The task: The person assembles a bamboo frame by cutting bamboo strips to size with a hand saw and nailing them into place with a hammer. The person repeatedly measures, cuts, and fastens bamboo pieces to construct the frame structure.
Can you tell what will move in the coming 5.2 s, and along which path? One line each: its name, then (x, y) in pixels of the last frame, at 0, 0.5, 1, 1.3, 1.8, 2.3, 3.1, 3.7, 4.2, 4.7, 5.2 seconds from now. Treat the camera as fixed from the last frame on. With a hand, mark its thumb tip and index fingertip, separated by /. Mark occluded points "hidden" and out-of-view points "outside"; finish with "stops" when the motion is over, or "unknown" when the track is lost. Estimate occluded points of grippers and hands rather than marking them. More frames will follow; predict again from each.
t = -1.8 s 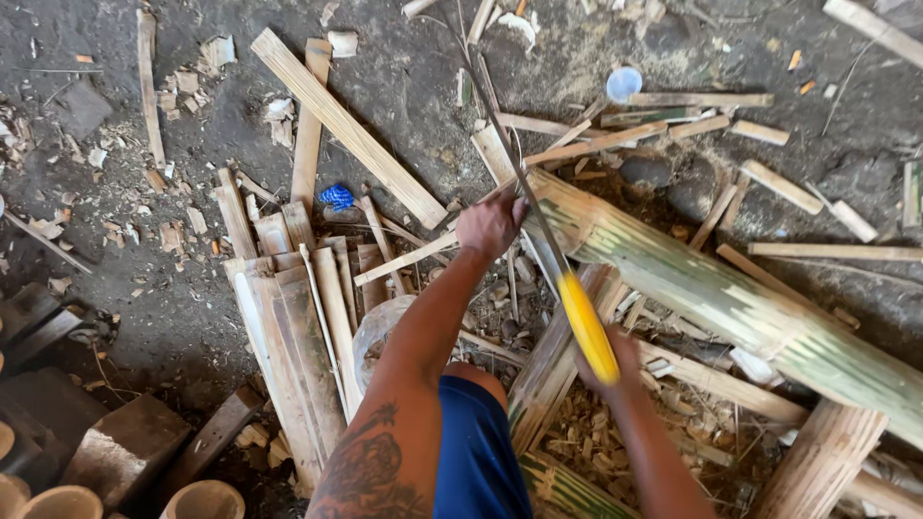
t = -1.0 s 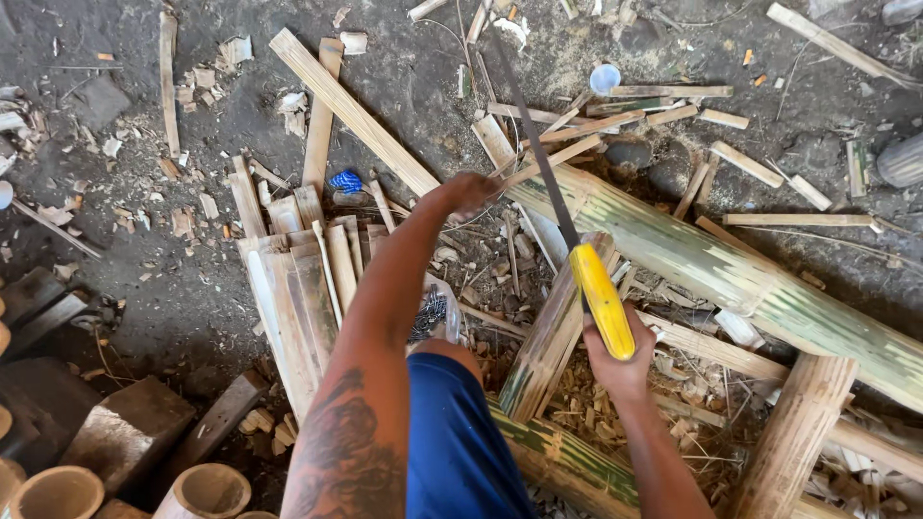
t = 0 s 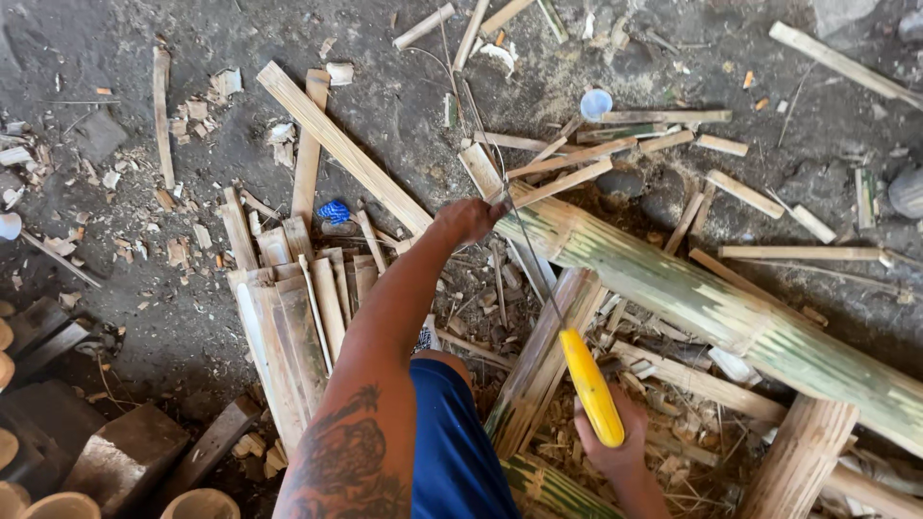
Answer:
hand saw with yellow handle: (560, 317) (551, 296) (548, 270) (558, 293) (562, 305) (649, 226) (688, 243) stops
claw hammer: hidden hidden hidden hidden hidden (620, 442) (614, 398) (653, 508) (525, 494) (478, 486) (495, 469)
thin bamboo strip: (508, 205) (504, 208) (498, 197) (510, 206) (509, 205) (499, 206) (522, 319) (493, 424) (522, 450) (511, 481) (526, 469)
left hand: (512, 202)/(491, 224) (510, 202)/(481, 234) (510, 197)/(483, 224) (518, 201)/(496, 217) (516, 206)/(492, 221) (512, 212)/(503, 207) (524, 315)/(519, 306) (489, 428)/(485, 422) (496, 451)/(498, 460) (401, 349)/(407, 344) (422, 309)/(420, 287)
right hand: (576, 388)/(577, 373) (573, 369)/(574, 359) (572, 356)/(574, 351) (588, 394)/(588, 387) (583, 375)/(583, 362) (637, 327)/(651, 313) (611, 417)/(629, 405) (630, 488)/(630, 477) (524, 495)/(523, 477) (477, 493)/(475, 476) (489, 480)/(494, 461)

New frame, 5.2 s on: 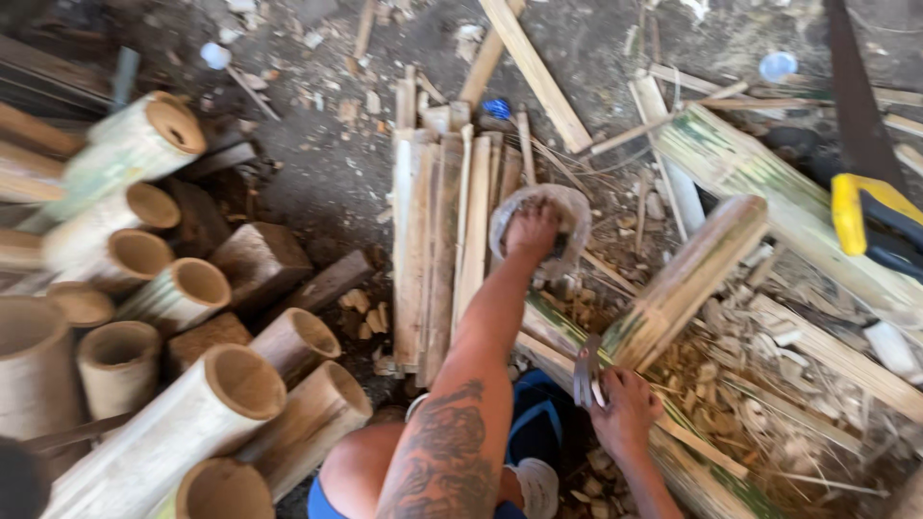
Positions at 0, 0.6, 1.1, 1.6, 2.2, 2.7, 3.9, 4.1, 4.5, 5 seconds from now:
claw hammer: (596, 392) (605, 378) (607, 376) (618, 371) (570, 358) (563, 353) (610, 352) (609, 352) (609, 357) (618, 355)
thin bamboo strip: (627, 404) (620, 386) (618, 385) (611, 385) (622, 399) (626, 405) (603, 375) stops
left hand: (547, 228)/(551, 207) (515, 278)/(513, 264) (530, 318)/(533, 313) (533, 316)/(536, 313) (534, 317)/(537, 313) (533, 320)/(537, 312) (534, 250)/(540, 245) (540, 241)/(541, 243) (526, 240)/(527, 239) (558, 241)/(561, 234)
right hand: (589, 399)/(600, 378) (594, 376)/(605, 371) (595, 377)/(605, 368) (604, 370)/(608, 360) (576, 396)/(579, 348) (571, 403)/(569, 351) (603, 386)/(615, 392) (602, 388)/(613, 396) (601, 386)/(615, 394) (601, 389)/(615, 386)

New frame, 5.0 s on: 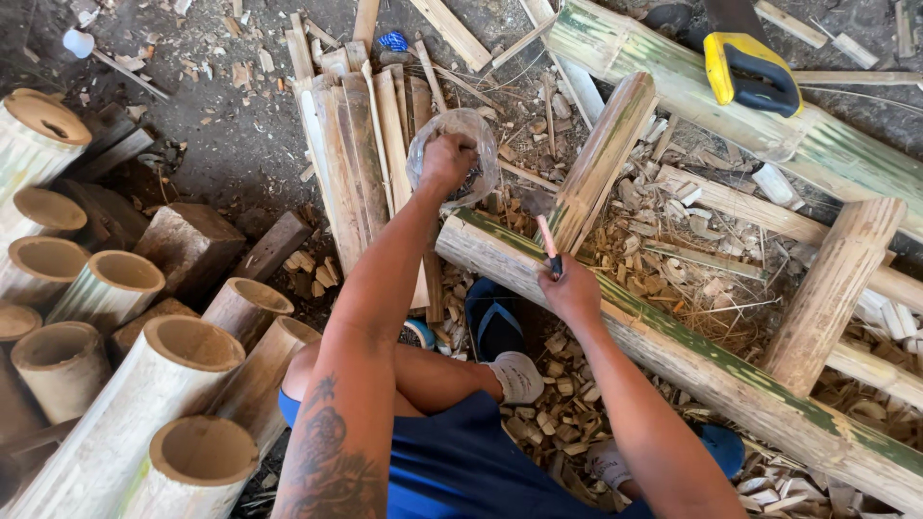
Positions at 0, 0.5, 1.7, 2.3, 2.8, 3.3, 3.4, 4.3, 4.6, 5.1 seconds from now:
claw hammer: (548, 241) (551, 240) (591, 268) (564, 287) (581, 297) (611, 290) (566, 281) (567, 246) stops
thin bamboo strip: (537, 267) (537, 267) (575, 286) (573, 290) (567, 288) (564, 276) (567, 274) (458, 253) stops
left hand: (473, 150)/(475, 143) (466, 165)/(467, 163) (529, 257)/(528, 253) (531, 261)/(528, 255) (529, 263)/(527, 260) (512, 252)/(513, 241) (514, 251)/(514, 241) (462, 180)/(473, 170) (466, 163)/(468, 165) (463, 157)/(462, 155)
right hand: (539, 274)/(551, 268) (540, 270)/(551, 268) (597, 304)/(597, 309) (575, 325)/(579, 321) (577, 325)/(583, 314) (597, 321)/(602, 312) (578, 320)/(585, 315) (555, 275)/(568, 278) (551, 271)/(563, 268) (551, 268)/(557, 271)

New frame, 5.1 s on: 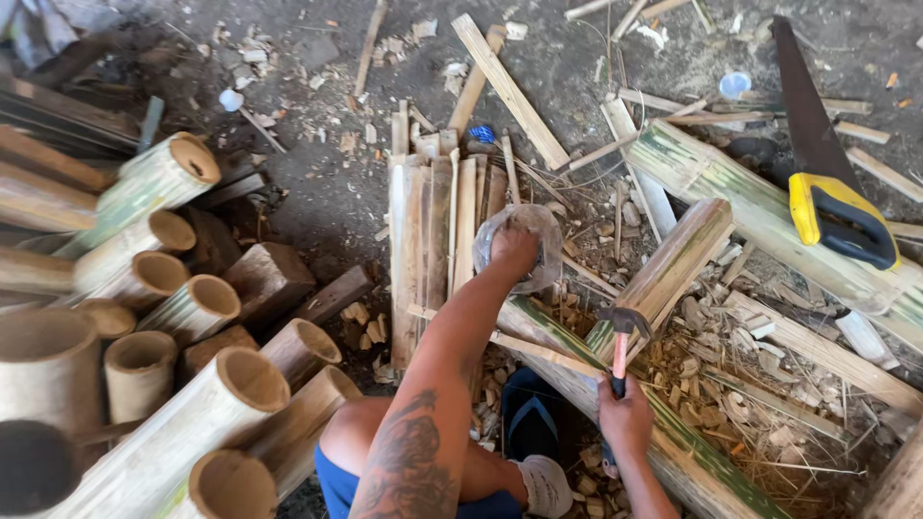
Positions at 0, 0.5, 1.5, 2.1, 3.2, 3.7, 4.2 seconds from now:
claw hammer: (620, 355) (623, 357) (632, 360) (640, 418) (636, 414) (738, 430) (808, 468)
thin bamboo strip: (505, 342) (505, 342) (518, 339) (518, 336) (518, 337) (668, 433) (708, 442)
left hand: (528, 247)/(528, 244) (581, 324)/(582, 315) (598, 370)/(600, 364) (599, 369)/(599, 360) (596, 373)/(600, 364) (670, 431)/(695, 426) (720, 436)/(732, 399)
right hand: (599, 377)/(605, 380) (605, 381)/(607, 382) (621, 391)/(629, 376) (645, 463)/(656, 418) (640, 463)/(653, 426) (718, 464)/(742, 460) (773, 499)/(798, 496)

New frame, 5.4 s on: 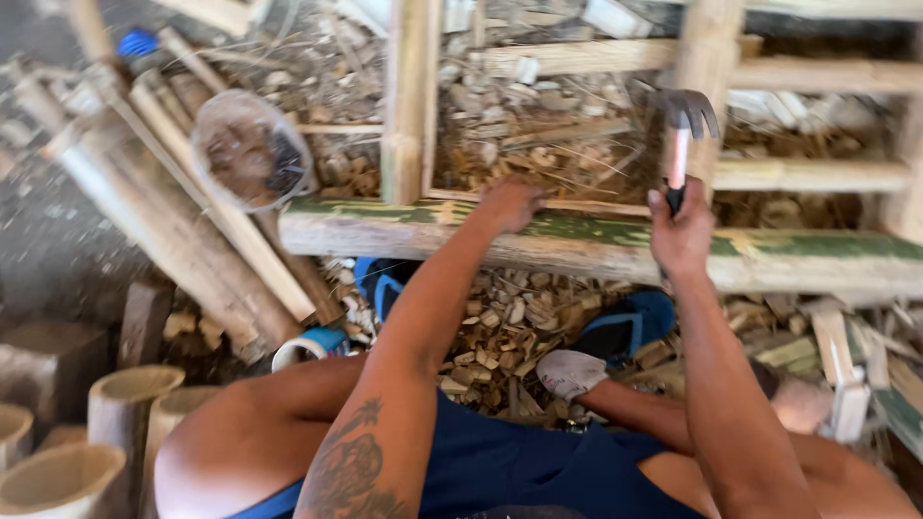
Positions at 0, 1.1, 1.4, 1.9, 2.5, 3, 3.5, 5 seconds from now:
claw hammer: (678, 159) (651, 247) (652, 245) (636, 236) (459, 185) (459, 187) (473, 184) (532, 52)
left hand: (542, 202)/(543, 194) (536, 199)/(534, 200) (538, 202)/(534, 198) (537, 206)/(530, 192) (527, 258)/(502, 204) (529, 265)/(511, 215) (527, 261)/(507, 208) (534, 257)/(524, 192)
right hand: (657, 193)/(672, 184) (644, 273)/(650, 276) (646, 270)/(652, 275) (629, 263)/(637, 266) (481, 203)/(467, 176) (479, 208)/(466, 185) (488, 197)/(484, 178) (523, 90)/(519, 97)

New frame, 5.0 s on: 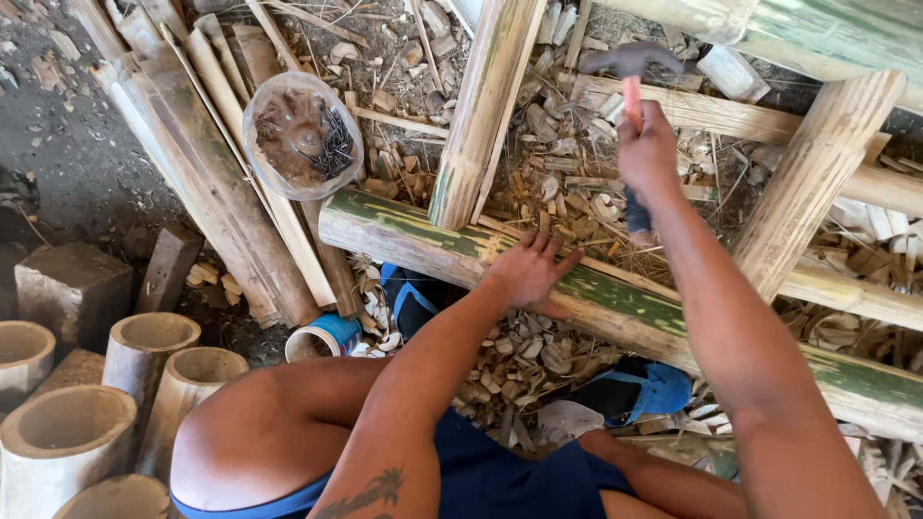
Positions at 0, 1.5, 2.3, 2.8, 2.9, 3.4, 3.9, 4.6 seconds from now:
claw hammer: (632, 104) (550, 191) (797, 262) (839, 228) (806, 237) (797, 255) (847, 226) (849, 243)
left hand: (569, 323)/(577, 248) (569, 326)/(577, 253) (649, 345)/(657, 271) (685, 329)/(644, 274) stops
right hand: (609, 142)/(602, 147) (574, 203)/(566, 202) (796, 281)/(809, 268) (835, 259)/(830, 225) (814, 265)/(801, 235) (814, 269)/(788, 235) (816, 266)/(801, 254) (841, 258)/(828, 231)

